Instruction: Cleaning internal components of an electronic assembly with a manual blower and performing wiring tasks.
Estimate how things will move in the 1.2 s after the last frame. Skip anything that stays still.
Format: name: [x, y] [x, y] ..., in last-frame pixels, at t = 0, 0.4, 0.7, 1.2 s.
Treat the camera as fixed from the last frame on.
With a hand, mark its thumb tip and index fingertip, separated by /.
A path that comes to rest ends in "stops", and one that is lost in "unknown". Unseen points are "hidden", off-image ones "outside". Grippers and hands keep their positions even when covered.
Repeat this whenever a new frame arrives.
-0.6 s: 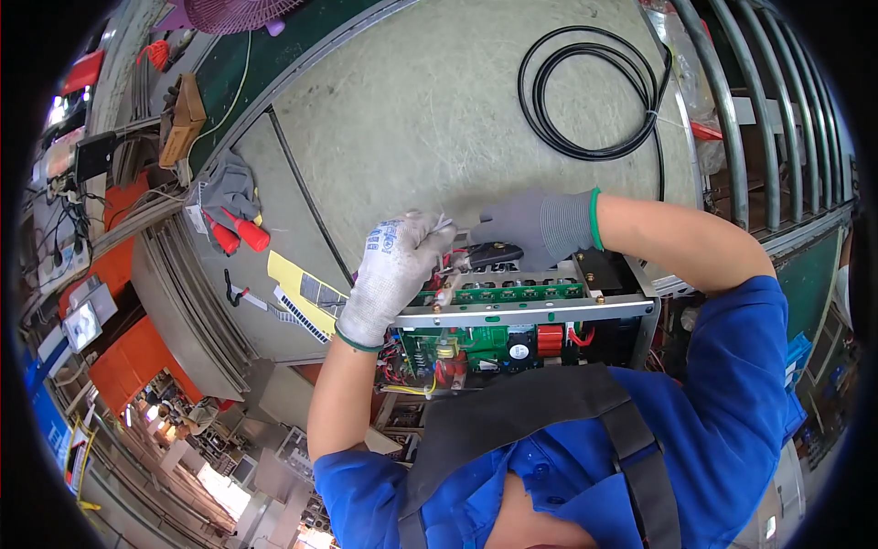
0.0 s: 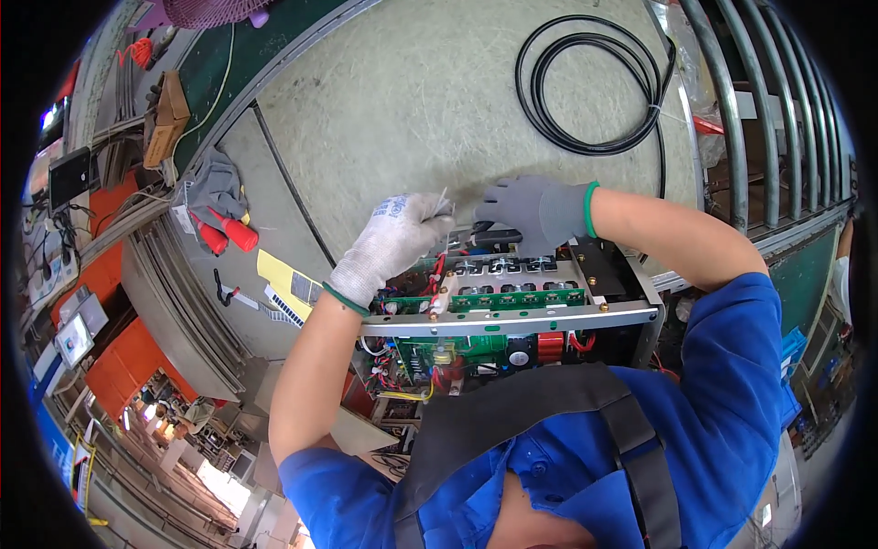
black-handled cutting pliers: [491, 235] [485, 236] [583, 133] hidden
left hand: [447, 227]/[442, 221] [458, 210]/[451, 204] [286, 327]/[295, 321] [423, 303]/[423, 299]
right hand: [525, 246]/[485, 221] [522, 250]/[485, 230] [612, 167]/[588, 126] [680, 358]/[695, 336]

